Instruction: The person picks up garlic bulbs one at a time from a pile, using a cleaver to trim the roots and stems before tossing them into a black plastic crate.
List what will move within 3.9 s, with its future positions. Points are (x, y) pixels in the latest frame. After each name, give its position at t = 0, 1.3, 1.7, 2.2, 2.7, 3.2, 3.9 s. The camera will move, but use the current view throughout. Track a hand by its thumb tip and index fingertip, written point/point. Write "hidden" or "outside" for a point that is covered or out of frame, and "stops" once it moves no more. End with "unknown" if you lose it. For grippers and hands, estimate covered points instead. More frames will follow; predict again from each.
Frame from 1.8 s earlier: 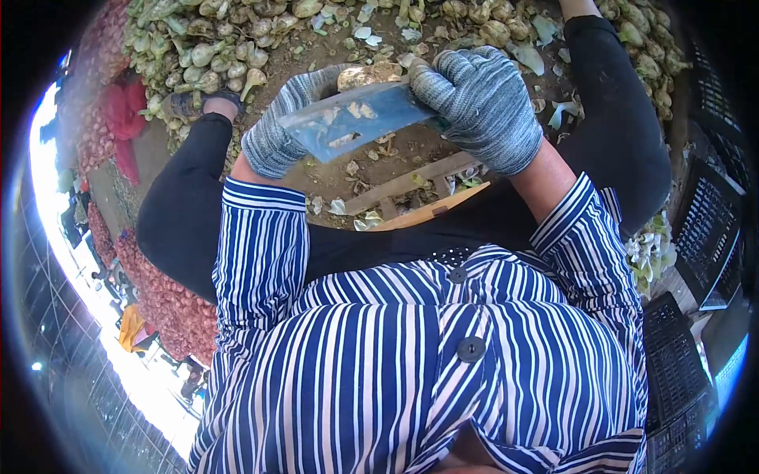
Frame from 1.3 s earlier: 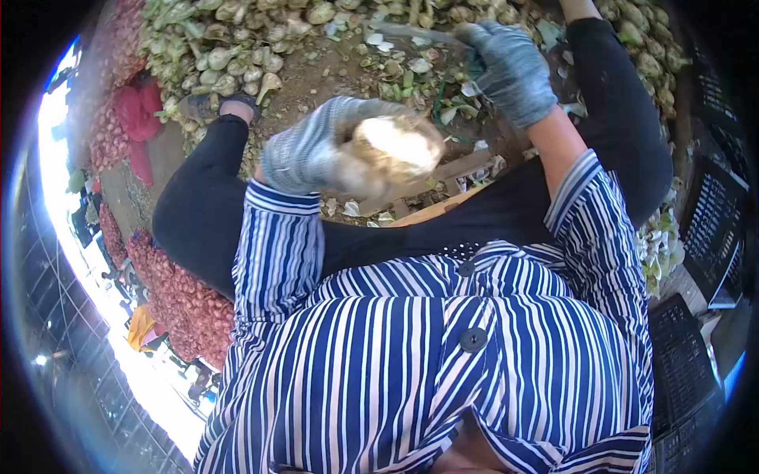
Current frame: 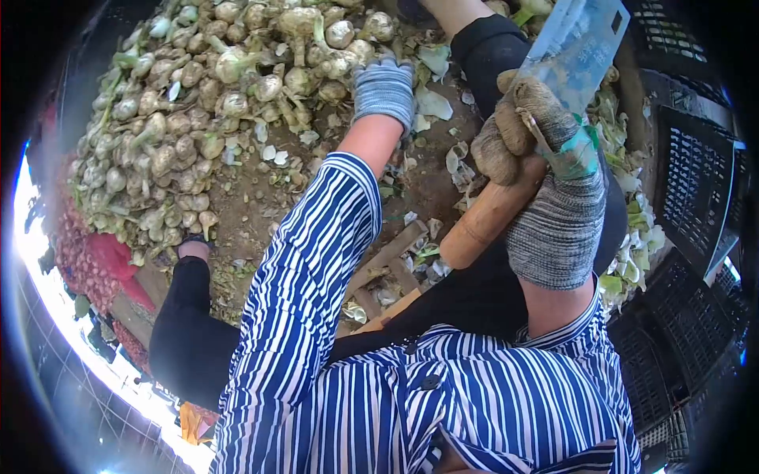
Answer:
cleaver with wooden handle: (569, 59) (266, 203) (265, 210) (265, 238) (267, 279) (257, 301) (437, 94)
garlic bulb: hidden (220, 270) (257, 243) (258, 254) (253, 266) (253, 273) (235, 225)
left hand: (404, 88)/(405, 66) (240, 286)/(214, 234) (274, 270)/(256, 218) (288, 271)/(269, 238) (293, 300)/(272, 260) (267, 295)/(262, 260) (218, 239)/(252, 203)
right hand: (572, 134)/(523, 92) (298, 260)/(301, 238) (300, 242)/(292, 248) (310, 259)/(308, 244) (321, 253)/(305, 244) (310, 284)/(293, 277) (398, 170)/(408, 105)

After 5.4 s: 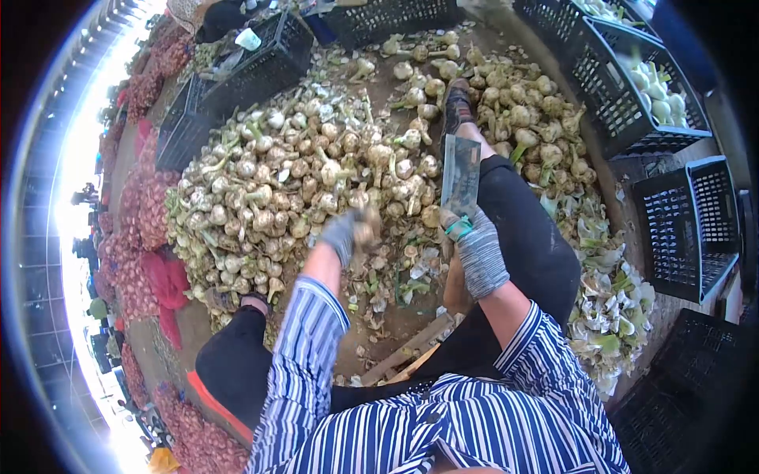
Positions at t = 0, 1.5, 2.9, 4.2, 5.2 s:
cleaver with wooden handle: (460, 178) (479, 175) (498, 170) (361, 240) (358, 246)
left hand: (362, 208)/(368, 215) (393, 192)/(385, 183) (410, 171)/(406, 146) (360, 310)/(351, 274) (334, 283)/(330, 261)
right hand: (446, 216)/(446, 204) (466, 207)/(453, 207) (482, 200)/(476, 207) (402, 250)/(395, 242) (390, 268)/(387, 258)

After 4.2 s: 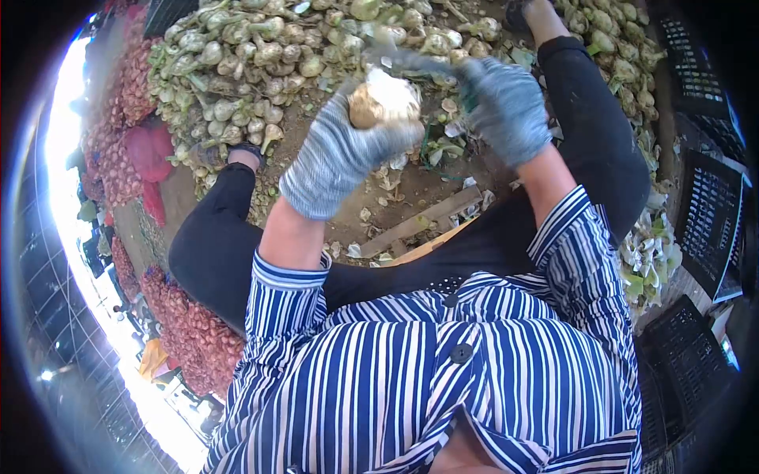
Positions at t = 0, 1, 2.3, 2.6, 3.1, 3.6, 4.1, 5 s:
cleaver with wooden handle: (415, 60) (407, 69) (531, 38) (526, 39) (508, 19) (377, 114) (410, 84) (450, 26)
garlic bulb: (384, 102) (363, 94) hidden hidden hidden hidden hidden hidden
garlic bulb: hidden hidden (437, 41) (438, 40) (422, 38) (395, 88) (403, 124) (379, 72)
left hand: (416, 142)/(402, 92) (371, 103)/(365, 79) (448, 51)/(415, 24) (452, 52)/(416, 23) (396, 26)/(421, 31) (413, 105)/(423, 86) (423, 169)/(437, 106) (384, 85)/(381, 48)
right hand: (472, 86)/(464, 73) (448, 107)/(445, 93) (555, 57)/(521, 52) (549, 55)/(512, 53) (493, 66)/(493, 54) (445, 124)/(442, 107) (468, 101)/(464, 81) (455, 92)/(467, 64)

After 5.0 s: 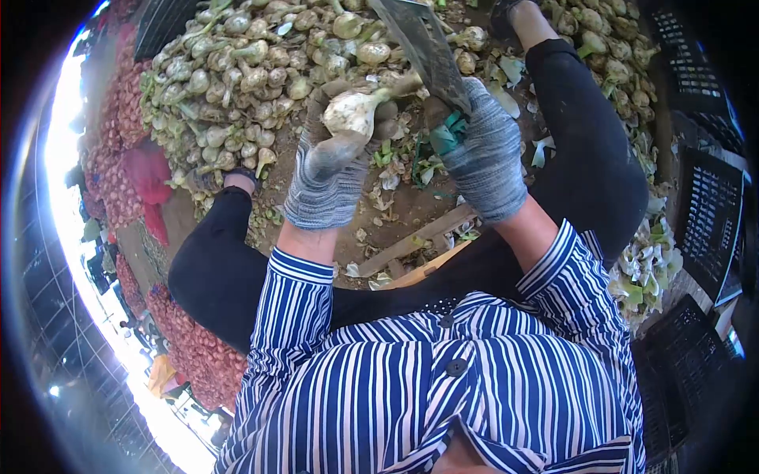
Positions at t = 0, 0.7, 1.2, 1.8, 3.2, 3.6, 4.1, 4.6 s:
cleaver with wooden handle: (425, 50) (527, 54) (468, 57) (394, 97) (355, 159) (356, 178) (448, 65) (531, 48)
garlic bulb: hidden hidden (396, 124) hidden (368, 208) (355, 226) (308, 172) hidden
garlic bulb: hidden hidden hidden hidden (376, 132) (356, 145) (295, 125) hidden
left hand: (354, 130)/(352, 84) (387, 125)/(376, 112) (389, 105)/(371, 104) (364, 130)/(343, 125) (395, 160)/(402, 136) (340, 156)/(358, 140) (289, 117)/(305, 117) (429, 80)/(409, 49)
right hand: (434, 123)/(445, 91) (513, 89)/(506, 77) (472, 101)/(469, 84) (464, 130)/(454, 112) (427, 160)/(417, 141) (411, 165)/(402, 151) (448, 107)/(452, 96) (505, 83)/(506, 73)

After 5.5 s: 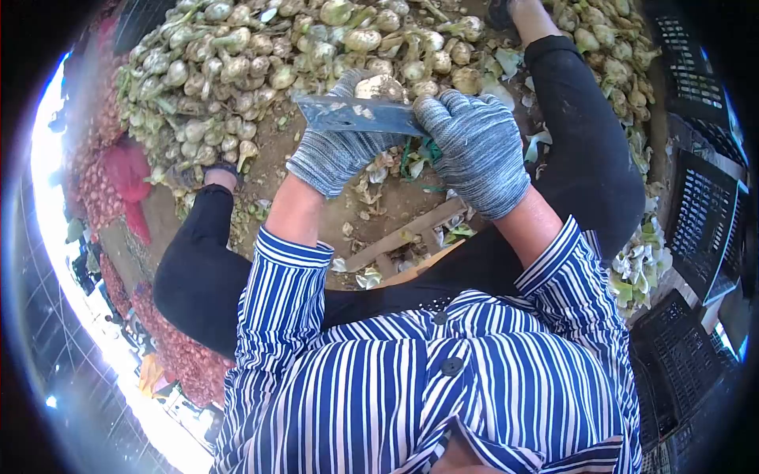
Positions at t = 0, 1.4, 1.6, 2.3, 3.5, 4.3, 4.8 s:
cleaver with wooden handle: (362, 115) (423, 68) (411, 66) (395, 108) (405, 74) (392, 88) (414, 45)
long-stemmed garlic bulb: (379, 91) (278, 129) (331, 115) hidden hidden hidden hidden
garlic bulb: hidden hidden hidden hidden hidden (308, 118) (322, 153)
left hand: (395, 130)/(398, 107) (270, 131)/(291, 96) (308, 106)/(334, 96) (367, 117)/(362, 114) (365, 108)/(349, 114) (290, 105)/(284, 102) (394, 140)/(377, 110)
right hand: (427, 132)/(428, 116) (428, 133)/(427, 110) (426, 131)/(430, 110) (425, 147)/(426, 130) (411, 113)/(422, 103) (416, 127)/(418, 114) (417, 116)/(416, 92)

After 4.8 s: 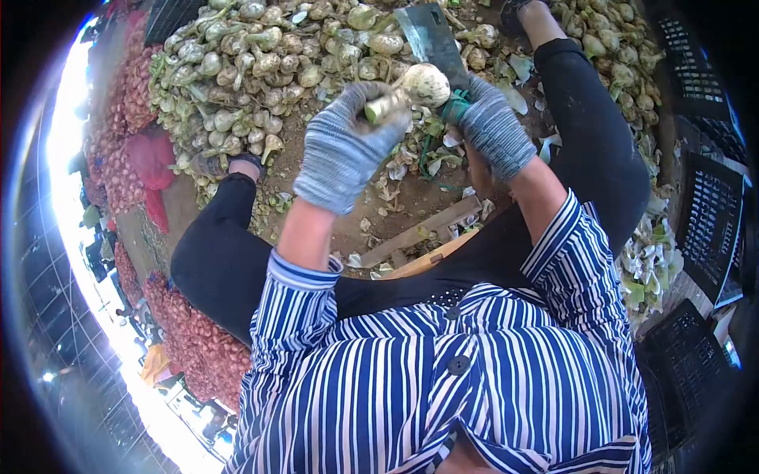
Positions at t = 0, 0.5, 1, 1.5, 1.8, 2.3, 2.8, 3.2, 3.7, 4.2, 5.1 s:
cleaver with wooden handle: (431, 43) (374, 73) (416, 44) (370, 102) (346, 155) (393, 93) (474, 50) (478, 41) (424, 75) (491, 152) (505, 127)
garlic bulb: (346, 135) (360, 170) (389, 179) (384, 182) (358, 189) (352, 228) (316, 97) hidden hidden hidden hidden
garlic bulb: (425, 85) (381, 117) (416, 92) (382, 122) (365, 125) (361, 160) (297, 60) hidden hidden hidden hidden
left hand: (411, 118)/(397, 94) (361, 126)/(364, 114) (404, 132)/(403, 112) (401, 140)/(396, 112) (363, 136)/(369, 113) (377, 189)/(368, 145) (282, 50)/(311, 47) (453, 26)/(431, 6) (398, 40)/(443, 42) (480, 102)/(481, 94) (482, 79)/(487, 84)
right hand: (433, 105)/(433, 85) (419, 127)/(407, 101) (423, 110)/(426, 85) (427, 123)/(422, 106) (409, 148)/(397, 131) (446, 116)/(439, 100) (469, 78)/(458, 89) (527, 54)/(463, 65) (491, 79)/(423, 105) (558, 53)/(457, 36) (580, 39)/(512, 47)

